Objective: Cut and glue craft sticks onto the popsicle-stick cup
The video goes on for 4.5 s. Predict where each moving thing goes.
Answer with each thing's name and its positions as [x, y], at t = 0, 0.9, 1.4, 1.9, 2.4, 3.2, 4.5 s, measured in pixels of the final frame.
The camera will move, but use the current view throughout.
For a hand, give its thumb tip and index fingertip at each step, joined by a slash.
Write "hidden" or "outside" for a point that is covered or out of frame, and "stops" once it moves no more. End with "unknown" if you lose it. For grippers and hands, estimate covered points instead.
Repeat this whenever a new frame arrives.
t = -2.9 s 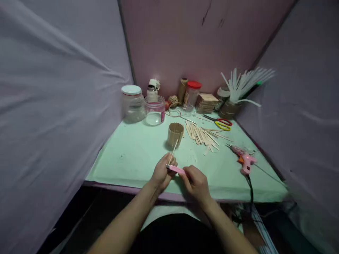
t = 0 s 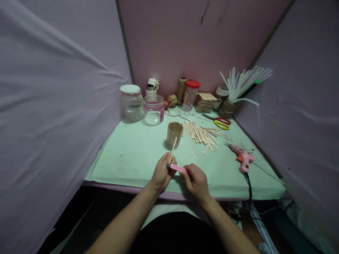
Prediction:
pink utility knife: [178, 168] [193, 158] [194, 162] [195, 150] [191, 152] [185, 158] [183, 158]
wooden craft stick: [173, 152] [172, 152] [175, 152] [182, 160] [178, 160] [172, 156] [174, 155]
left hand: [171, 152]/[168, 163] [169, 155]/[167, 167] [173, 156]/[172, 166] [178, 164]/[179, 169] [178, 161]/[180, 162] [173, 157]/[175, 156] [174, 158]/[177, 156]
right hand: [182, 171]/[182, 173] [196, 163]/[194, 165] [190, 166]/[190, 167] [186, 155]/[186, 154] [186, 157]/[184, 154] [190, 172]/[186, 156] [189, 172]/[185, 156]

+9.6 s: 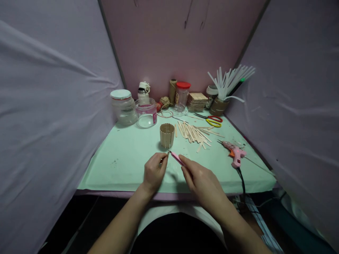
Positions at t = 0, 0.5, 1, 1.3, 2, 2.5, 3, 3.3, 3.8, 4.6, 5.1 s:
pink utility knife: [176, 158] [175, 156] [182, 160] [192, 157] [183, 157] [180, 161] [177, 162] [178, 162] [181, 158] [180, 163] [181, 165]
wooden craft stick: [166, 156] [164, 156] [168, 156] [162, 148] [168, 163] [167, 166] [168, 163] [169, 164] [170, 161] [172, 161] [173, 163]
left hand: [167, 158]/[169, 157] [165, 156]/[168, 154] [166, 157]/[171, 154] [159, 145]/[159, 146] [171, 156]/[170, 155] [171, 157]/[170, 159] [172, 158]/[170, 160] [172, 158]/[168, 162] [174, 159]/[169, 163] [173, 159]/[172, 162] [175, 160]/[173, 165]
right hand: [183, 168]/[178, 156] [182, 166]/[177, 155] [191, 169]/[185, 159] [202, 169]/[194, 155] [187, 163]/[181, 157] [183, 164]/[179, 164] [180, 164]/[179, 167] [180, 164]/[179, 166] [188, 157]/[188, 160] [182, 166]/[181, 166] [184, 167]/[182, 167]

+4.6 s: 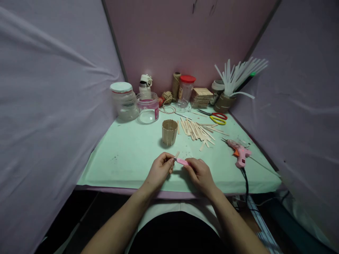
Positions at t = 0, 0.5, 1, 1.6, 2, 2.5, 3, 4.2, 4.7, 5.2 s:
pink utility knife: [182, 162] [183, 163] [201, 151] [197, 158] [205, 152] [186, 168] [185, 171] [191, 168] [193, 169] [223, 146]
wooden craft stick: [174, 159] [175, 161] [176, 162] [180, 181] [187, 178] [178, 167] [178, 166] [183, 165] [185, 165] [189, 176]
left hand: [175, 158]/[174, 160] [178, 159]/[176, 164] [178, 161]/[176, 164] [189, 170]/[186, 172] [190, 176]/[187, 179] [181, 165]/[178, 169] [180, 165]/[177, 170] [186, 168]/[181, 175] [186, 168]/[182, 175] [188, 174]/[182, 181]
right hand: [185, 164]/[183, 165] [187, 165]/[185, 165] [204, 156]/[201, 157] [188, 163]/[186, 162] [196, 158]/[190, 157] [189, 171]/[192, 179] [189, 172]/[193, 179] [197, 169]/[198, 173] [197, 172]/[197, 176] [223, 153]/[220, 160]

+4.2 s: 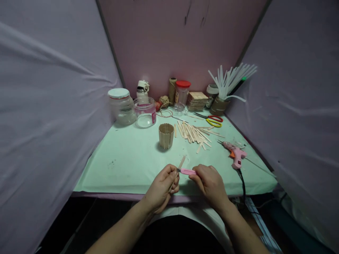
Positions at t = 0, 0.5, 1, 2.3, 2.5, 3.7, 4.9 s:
pink utility knife: [188, 171] [190, 172] [218, 149] [191, 171] [190, 172] [199, 168] [192, 174]
wooden craft stick: [179, 168] [181, 168] [185, 179] [182, 170] [181, 169] [181, 169] [182, 172]
left hand: [181, 171]/[177, 178] [181, 171]/[178, 179] [183, 176]/[179, 185] [180, 171]/[181, 171] [180, 172]/[183, 166] [179, 173]/[182, 164] [181, 176]/[184, 167]
right hand: [193, 171]/[195, 176] [193, 175]/[194, 179] [218, 155]/[216, 163] [195, 174]/[195, 176] [193, 176]/[195, 178] [202, 171]/[200, 173] [195, 176]/[195, 178]

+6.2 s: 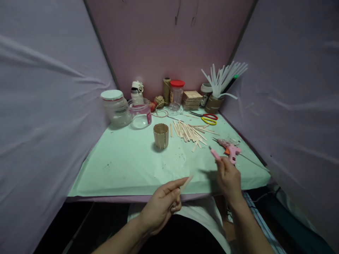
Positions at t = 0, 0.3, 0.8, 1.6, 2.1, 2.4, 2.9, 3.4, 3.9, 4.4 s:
pink utility knife: [215, 155] [202, 176] [259, 175] [248, 193] [253, 187] [234, 175] [219, 177] [211, 184] [230, 178] [221, 175]
wooden craft stick: [185, 184] [188, 182] [214, 194] [231, 199] [218, 191] [209, 187] [198, 188] [198, 189] [202, 188] [201, 187]
left hand: [181, 186]/[187, 176] [187, 182]/[191, 172] [214, 197]/[218, 189] [234, 208]/[238, 200] [215, 193]/[219, 184] [208, 190]/[209, 184] [202, 182]/[202, 175] [201, 184]/[202, 174] [202, 188]/[206, 177] [199, 187]/[199, 172]
right hand: [216, 161]/[214, 167] [207, 180]/[206, 182] [258, 180]/[253, 185] [254, 196]/[251, 202] [239, 189]/[232, 185] [218, 177]/[213, 178] [216, 181]/[211, 172] [214, 189]/[209, 183] [232, 184]/[224, 177] [207, 178]/[204, 177]

